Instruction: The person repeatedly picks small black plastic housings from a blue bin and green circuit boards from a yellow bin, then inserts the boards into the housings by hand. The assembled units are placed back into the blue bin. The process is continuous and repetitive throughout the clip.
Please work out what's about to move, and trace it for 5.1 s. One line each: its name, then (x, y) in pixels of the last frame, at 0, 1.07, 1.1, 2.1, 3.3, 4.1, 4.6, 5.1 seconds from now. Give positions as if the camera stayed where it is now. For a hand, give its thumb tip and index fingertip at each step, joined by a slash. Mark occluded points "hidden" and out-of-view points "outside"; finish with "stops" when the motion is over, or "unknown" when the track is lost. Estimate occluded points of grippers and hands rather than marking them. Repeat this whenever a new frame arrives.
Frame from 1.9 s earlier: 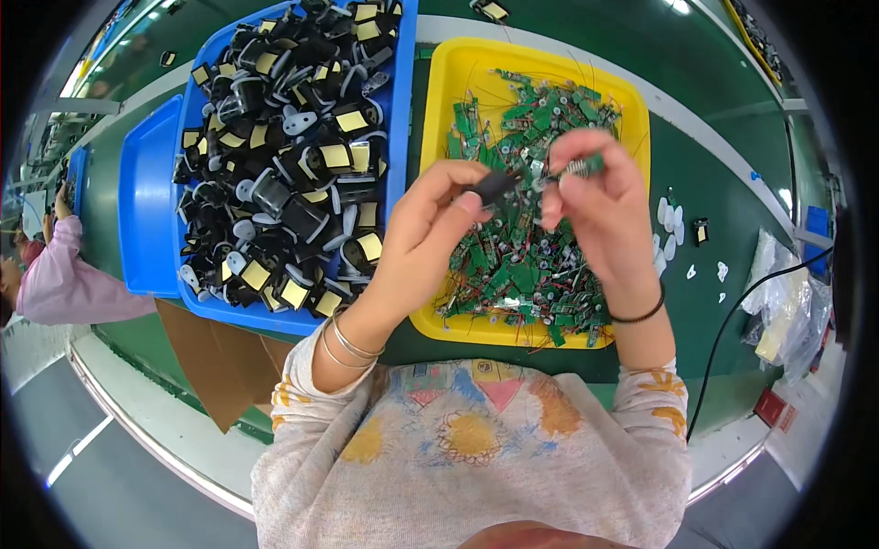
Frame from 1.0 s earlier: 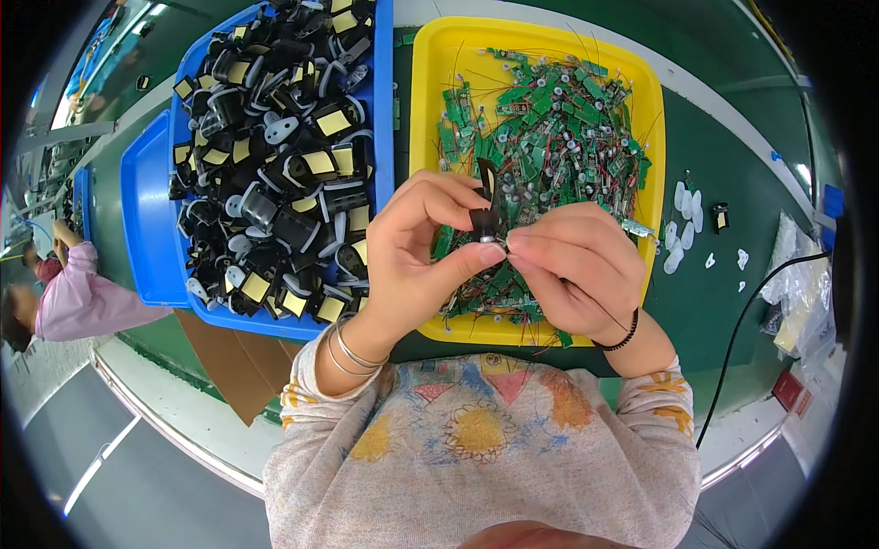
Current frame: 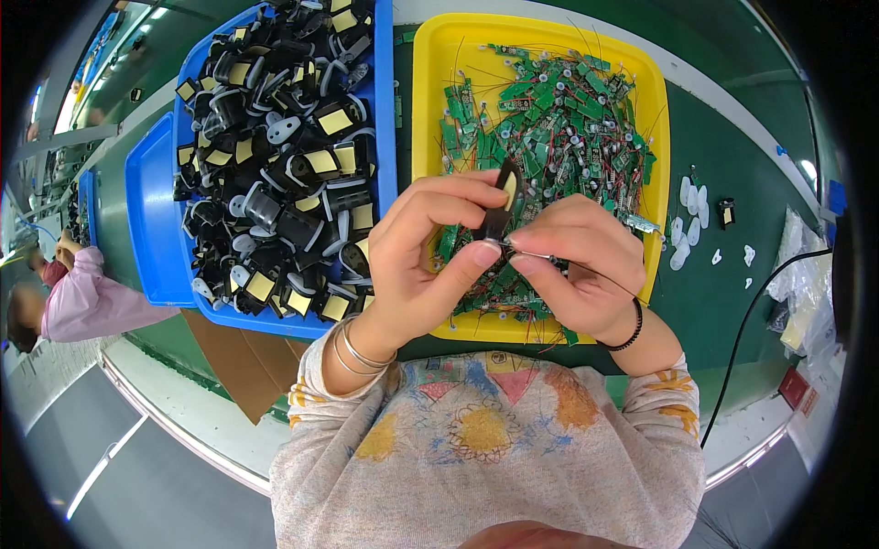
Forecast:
black plastic housing with grey cap: (500, 213) (490, 211) (489, 211) (468, 226) (476, 209) (490, 203) stops
green circuit board with wires: (538, 255) (536, 233) (535, 233) (512, 253) (514, 221) (520, 218) (512, 213) (505, 214)
left hand: (497, 246)/(478, 224) (505, 263)/(472, 226) (504, 265)/(469, 226) (500, 256)/(449, 246) (467, 212)/(459, 160) (493, 226)/(472, 166) (489, 225)/(478, 173) (484, 221)/(478, 178)
right hand: (515, 256)/(519, 239) (513, 244)/(517, 225) (514, 243)/(517, 225) (503, 260)/(501, 243) (528, 225)/(525, 208) (529, 219)/(530, 202) (522, 221)/(516, 212) (516, 223)/(514, 220)

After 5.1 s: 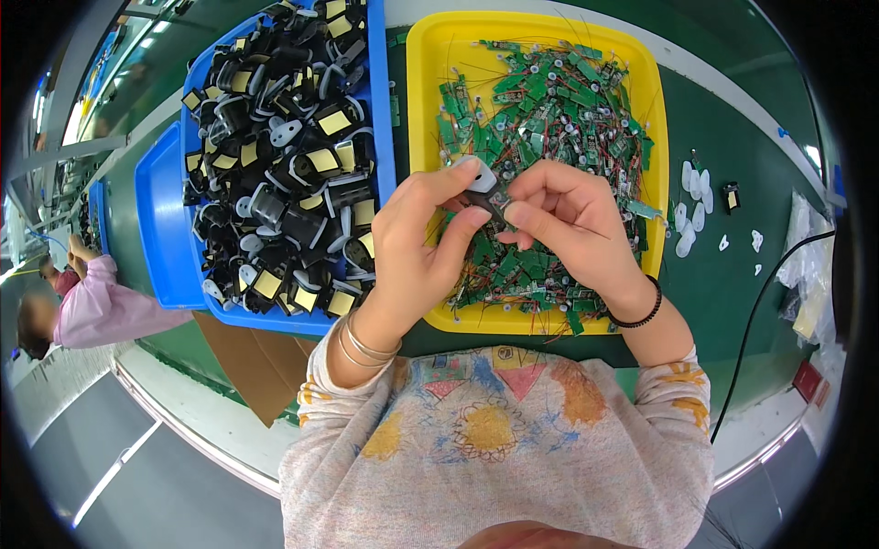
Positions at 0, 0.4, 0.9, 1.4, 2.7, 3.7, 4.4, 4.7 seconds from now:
black plastic housing with grey cap: (488, 192) (486, 181) (473, 187) (466, 191) (465, 206) outside outside outside
green circuit board with wires: (500, 203) (495, 202) (491, 217) (490, 221) (494, 215) outside hidden hidden
black plastic housing with grey cap: hidden hidden hidden hidden hidden (213, 100) (301, 52) (527, 196)
left hand: (481, 212)/(471, 168) (488, 218)/(468, 159) (475, 221)/(468, 163) (478, 227)/(468, 168) (485, 229)/(470, 167) (225, 97)/(213, 103) (342, 100)/(303, 7) (540, 233)/(533, 148)
right hand: (511, 211)/(509, 209) (506, 215)/(510, 210) (499, 227)/(511, 215) (499, 231)/(506, 218) (503, 230)/(499, 213) outside (502, 159)/(457, 103) (591, 199)/(521, 190)

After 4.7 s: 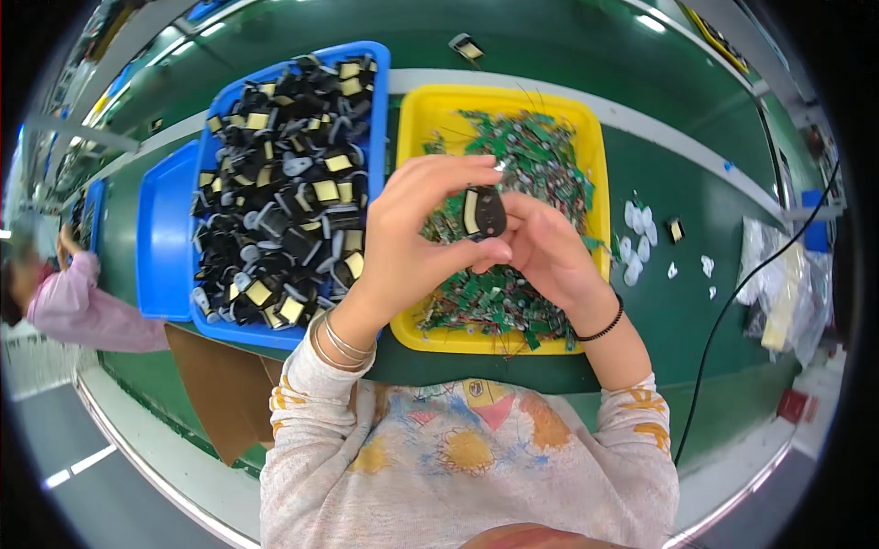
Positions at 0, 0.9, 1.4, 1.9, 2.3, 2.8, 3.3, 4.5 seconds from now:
black plastic housing with grey cap: (483, 213) (493, 229) (507, 225) (491, 237) (440, 196) (451, 189) (479, 215) (466, 201)
green circuit board with wires: hidden hidden hidden hidden hidden (538, 191) (495, 209) (474, 229)
left hand: (494, 245)/(487, 176) (432, 250)/(409, 234) (359, 186)/(420, 152) (498, 273)/(476, 220) (432, 201)/(435, 188) (437, 202)/(439, 189) (470, 238)/(467, 204) (457, 224)/(457, 201)
right hand: (530, 212)/(480, 211) (511, 241)/(494, 211) (527, 237)/(501, 206) (492, 255)/(489, 216) (542, 181)/(548, 175) (534, 191)/(549, 187) (493, 215)/(492, 197) (474, 236)/(480, 219)

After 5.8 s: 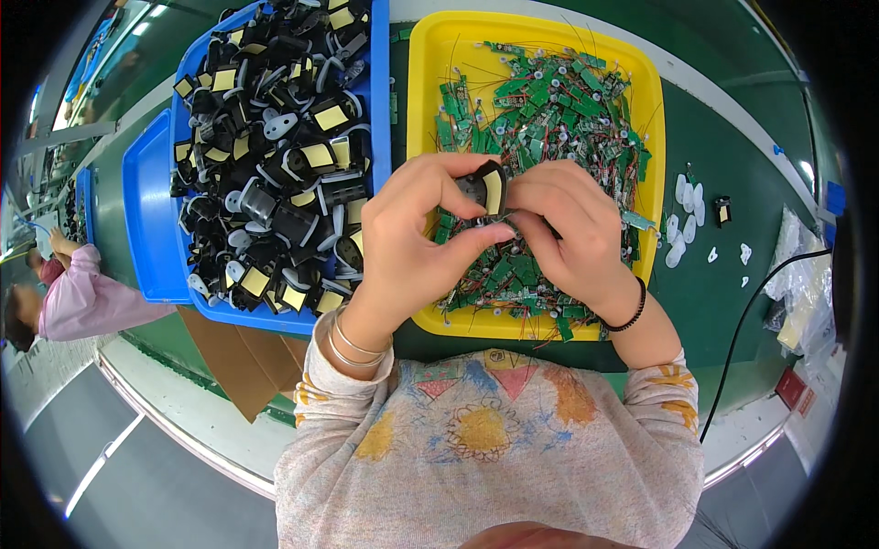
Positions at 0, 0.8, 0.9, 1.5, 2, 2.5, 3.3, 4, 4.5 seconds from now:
black plastic housing with grey cap: (483, 189) (488, 171) (485, 187) (493, 192) (499, 198) (491, 193) (487, 193) (469, 201) (468, 215)
green circuit board with wires: (507, 220) (520, 198) (519, 201) (524, 199) (520, 208) (515, 203) (497, 220) (495, 225) hidden
left hand: (494, 231)/(458, 217) (484, 204)/(474, 167) (484, 204)/(471, 160) (496, 201)/(502, 152) (504, 216)/(506, 156) (493, 215)/(487, 142) (468, 223)/(490, 144) (516, 244)/(500, 153) (514, 248)/(494, 170)
right hand: (518, 213)/(513, 199) (523, 204)/(521, 186) (523, 209)/(522, 191) (532, 204)/(531, 176) (527, 217)/(527, 191) (523, 212)/(512, 197) (505, 230)/(519, 221) (501, 238)/(504, 225) (503, 244)/(504, 226)

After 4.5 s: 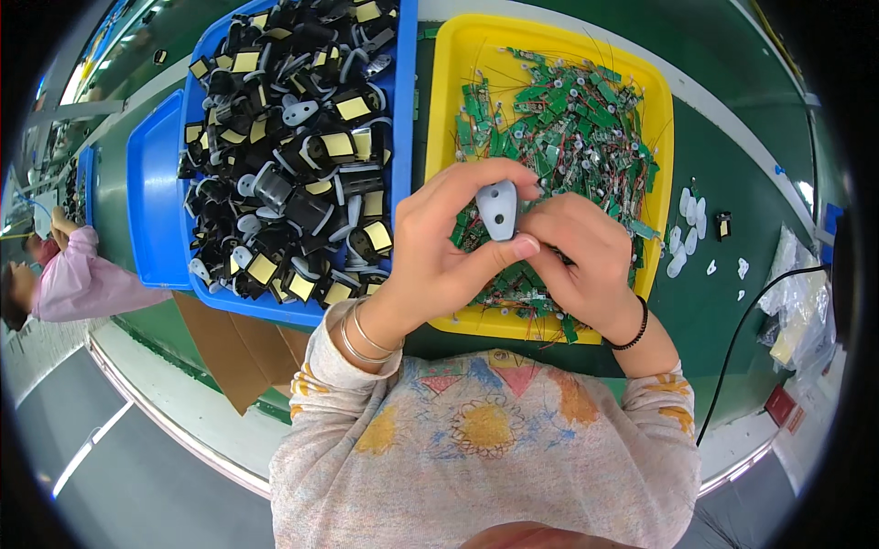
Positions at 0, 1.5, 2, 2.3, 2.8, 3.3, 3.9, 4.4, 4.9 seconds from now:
black plastic housing with grey cap: (497, 210) outside hidden hidden hidden hidden hidden hidden hidden
black plastic housing with grey cap: hidden (408, 113) (468, 135) (513, 167) (516, 171) (505, 168) (507, 172) (512, 172) (486, 190)
green circuit board with wires: hidden (572, 93) (611, 119) (559, 190) (563, 201) (552, 208) (530, 222) (539, 209) (511, 214)
left hand: (531, 246)/(517, 171) (425, 143)/(386, 93) (471, 169)/(448, 126) (511, 210)/(506, 169) (508, 214)/(506, 178) (512, 218)/(496, 182) (501, 209)/(492, 182) (511, 216)/(492, 182) (501, 226)/(469, 212)
right hand: (520, 243)/(523, 225) (579, 96)/(579, 82) (589, 123)/(600, 115) (565, 197)/(577, 174) (554, 211)/(582, 199) (541, 217)/(568, 207) (521, 232)/(549, 204) (524, 219)/(528, 196) (522, 214)/(518, 202)

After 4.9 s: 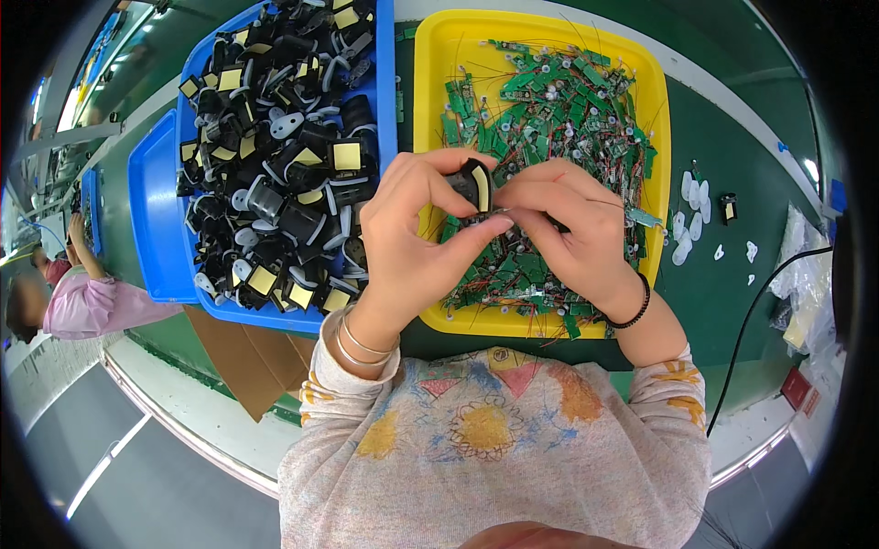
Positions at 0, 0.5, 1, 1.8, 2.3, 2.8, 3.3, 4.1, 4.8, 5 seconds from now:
black plastic housing with grey cap: (472, 188) (474, 185) (485, 200) (487, 192) (492, 195) (486, 186) (479, 192) (481, 187) (507, 141) outside
green circuit board with wires: (500, 211) (508, 213) (516, 216) (515, 214) (513, 208) (496, 218) (491, 221) (502, 221) (521, 172) (576, 7)
left hand: (492, 224)/(455, 213) (508, 228)/(475, 186) (488, 213)/(473, 154) (502, 222)/(473, 155) (495, 230)/(471, 165) (493, 223)/(483, 156) (469, 223)/(477, 170) (484, 228)/(484, 161) (460, 187)/(444, 139) (386, 159)/(353, 140)
right hand: (512, 211)/(506, 199) (511, 220)/(510, 206) (522, 225)/(522, 208) (522, 216)/(526, 202) (520, 219)/(518, 214) (502, 231)/(519, 222) (501, 234)/(514, 224) (503, 234)/(513, 222) (531, 185)/(537, 163) (576, 28)/(586, 15)

